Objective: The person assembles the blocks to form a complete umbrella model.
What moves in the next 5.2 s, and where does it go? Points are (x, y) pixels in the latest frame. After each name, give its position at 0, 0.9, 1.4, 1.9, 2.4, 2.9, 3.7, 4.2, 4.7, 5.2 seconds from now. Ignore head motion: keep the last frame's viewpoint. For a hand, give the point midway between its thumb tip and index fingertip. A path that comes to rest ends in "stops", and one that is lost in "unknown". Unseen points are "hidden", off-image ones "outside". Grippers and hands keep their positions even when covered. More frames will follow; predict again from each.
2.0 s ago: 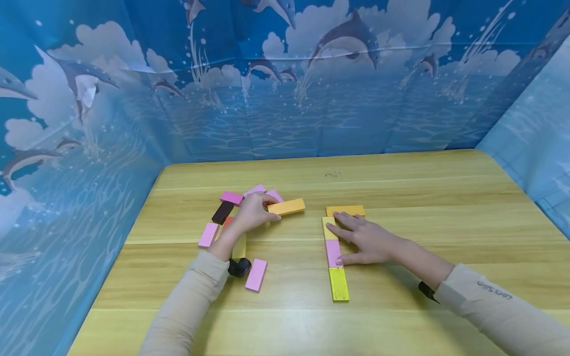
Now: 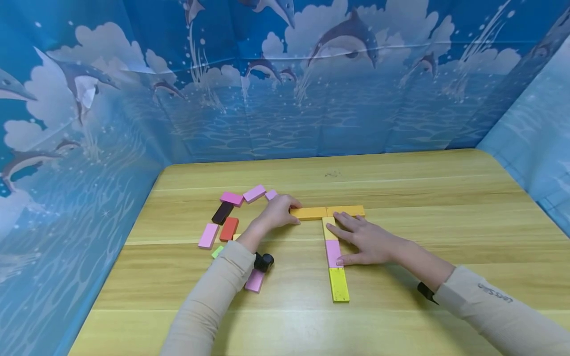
left hand: (311, 215) (314, 214) (315, 214) (315, 211) (336, 232) (346, 238) stops

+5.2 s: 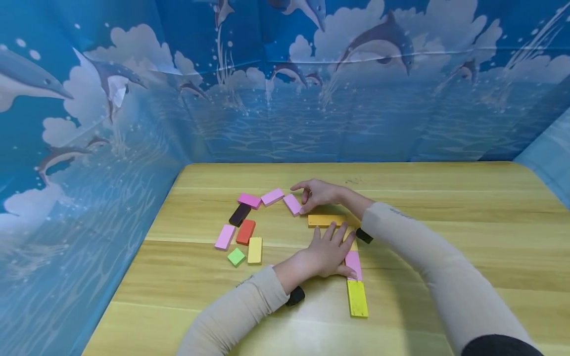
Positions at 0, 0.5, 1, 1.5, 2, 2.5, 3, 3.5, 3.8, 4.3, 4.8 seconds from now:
light pink block: (292, 204) (295, 203) (310, 193) (333, 183) (360, 186) (379, 192) (392, 200) (393, 208) stops
right hand: (305, 200) (305, 204) (320, 193) (342, 184) (370, 185) (389, 191) (404, 199) (405, 207) stops

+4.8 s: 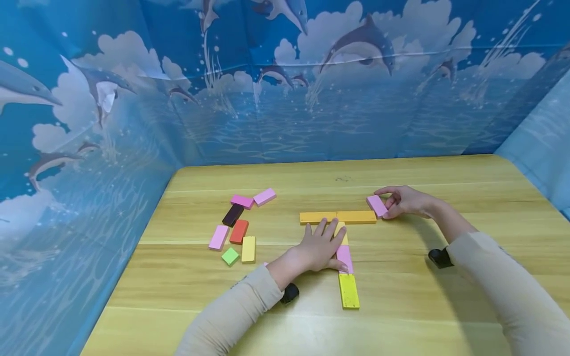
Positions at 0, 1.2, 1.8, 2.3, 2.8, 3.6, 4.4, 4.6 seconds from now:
right hand: (388, 205) (380, 189) (380, 199) (381, 200) (376, 191) (313, 176) (278, 189) (277, 190)

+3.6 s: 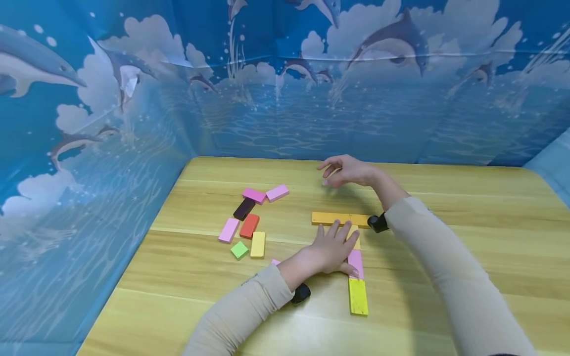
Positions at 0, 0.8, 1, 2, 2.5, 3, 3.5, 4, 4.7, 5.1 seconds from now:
light pink block: (277, 192) (277, 192) (278, 192) (282, 195) (287, 194) (309, 189) (334, 183) (358, 178) (382, 187) (382, 191)
right hand: (330, 176) (293, 187) (292, 188) (298, 196) (303, 194) (325, 188) (350, 183) (374, 180) (398, 189) (398, 191)

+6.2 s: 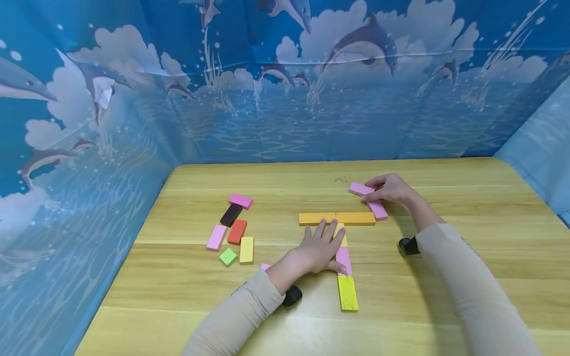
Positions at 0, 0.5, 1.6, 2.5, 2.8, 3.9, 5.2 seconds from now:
right hand: (372, 192) (371, 194) (372, 193) (375, 190) (376, 182) (317, 172) (271, 191)

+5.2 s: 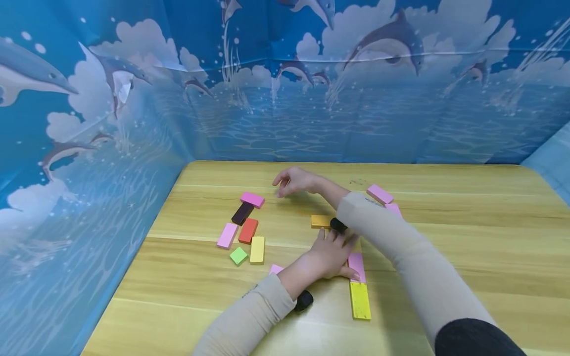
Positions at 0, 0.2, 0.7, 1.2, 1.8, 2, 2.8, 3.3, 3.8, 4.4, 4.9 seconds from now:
magenta block: (253, 200) (253, 200) (251, 200) (252, 200) (262, 198) (266, 191) (308, 176) (327, 175) (341, 177) (357, 177) (360, 180)
right hand: (284, 191) (277, 193) (267, 200) (266, 204) (277, 200) (282, 194) (324, 179) (343, 178) (357, 179) (374, 178) (376, 180)

